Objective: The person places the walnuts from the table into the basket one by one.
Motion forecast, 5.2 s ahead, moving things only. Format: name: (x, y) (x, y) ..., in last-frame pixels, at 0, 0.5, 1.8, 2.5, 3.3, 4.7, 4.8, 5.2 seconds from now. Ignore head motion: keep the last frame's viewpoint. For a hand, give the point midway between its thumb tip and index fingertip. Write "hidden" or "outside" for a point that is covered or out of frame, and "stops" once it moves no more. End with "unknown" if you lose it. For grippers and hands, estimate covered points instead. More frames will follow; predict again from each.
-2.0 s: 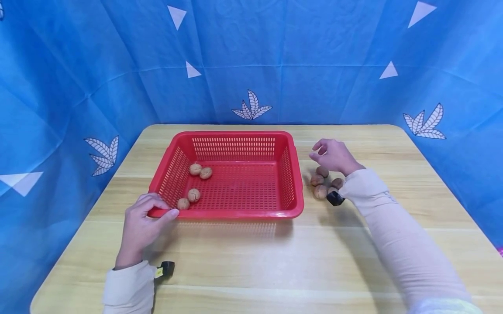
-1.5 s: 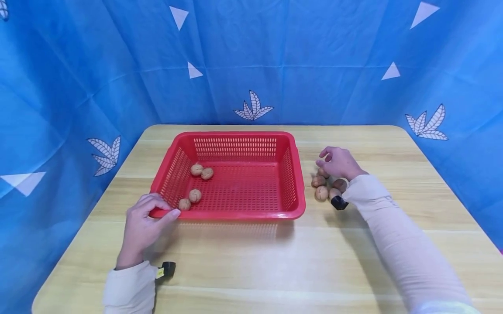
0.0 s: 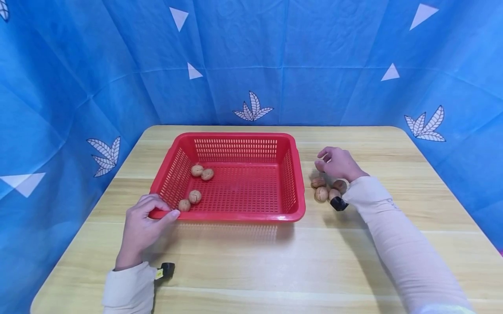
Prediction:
brown walnut: (321, 165) (317, 160) (303, 151) (292, 147) (276, 146) (261, 154) (261, 157) (264, 178)
left hand: (170, 213) (170, 214) (169, 213) (170, 213) (162, 213) stops
right hand: (315, 160) (311, 156) (296, 145) (285, 143) (267, 142) (254, 150) (254, 150) (259, 147)

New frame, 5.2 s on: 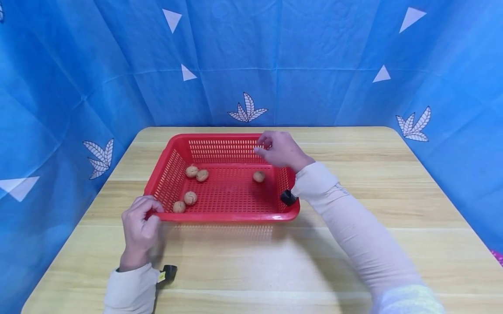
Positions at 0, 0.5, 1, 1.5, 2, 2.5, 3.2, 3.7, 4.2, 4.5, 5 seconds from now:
brown walnut: (334, 185) (334, 185) (334, 185) (334, 185) (334, 185) (332, 185) (331, 183) (328, 175) (319, 163) (316, 158) (307, 152)
right hand: (253, 148) (271, 146) (292, 149) (308, 159) (320, 170) (324, 180) (324, 177) (322, 171) (313, 162) (310, 156) (301, 150)

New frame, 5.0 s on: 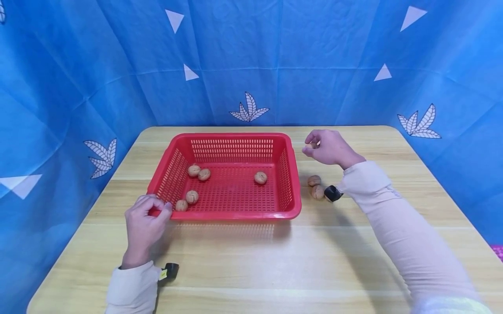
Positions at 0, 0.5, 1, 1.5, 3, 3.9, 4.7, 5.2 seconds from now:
brown walnut: (309, 150) (296, 151) (284, 151) (276, 151) (267, 170) stops
right hand: (303, 148) (289, 148) (277, 150) (268, 151) (262, 155) (284, 152) (306, 164) (308, 173)

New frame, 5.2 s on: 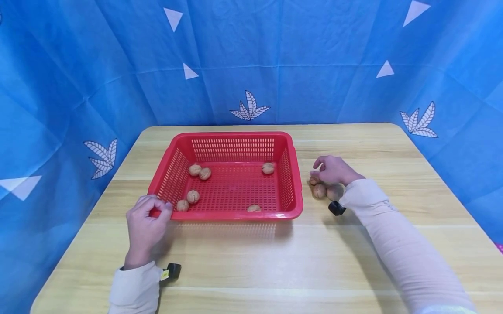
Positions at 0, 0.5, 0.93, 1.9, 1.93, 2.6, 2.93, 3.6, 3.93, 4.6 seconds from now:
brown walnut: (314, 181) (314, 180) (313, 178) (310, 160) (310, 160) (300, 150) (296, 149) (282, 149) (277, 150) (267, 156)
right hand: (310, 172) (308, 178) (308, 175) (304, 159) (304, 158) (295, 149) (289, 147) (275, 148) (269, 149) (259, 155)

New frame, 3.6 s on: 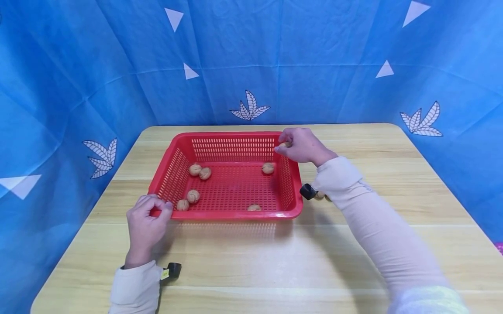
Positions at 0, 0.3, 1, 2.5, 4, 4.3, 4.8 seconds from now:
brown walnut: (282, 147) (277, 149) (267, 154) (221, 207) stops
right hand: (275, 147) (269, 148) (259, 154) (268, 150) (311, 181) (312, 189) (312, 192)

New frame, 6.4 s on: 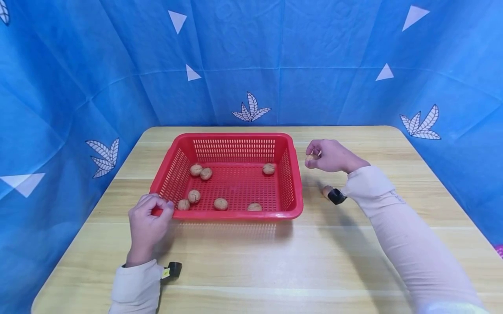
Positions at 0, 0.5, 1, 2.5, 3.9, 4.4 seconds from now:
brown walnut: (310, 162) (304, 154) (290, 151) (259, 162) (223, 192) (223, 192)
right hand: (304, 161) (297, 151) (284, 150) (252, 163) (307, 165) (318, 188)

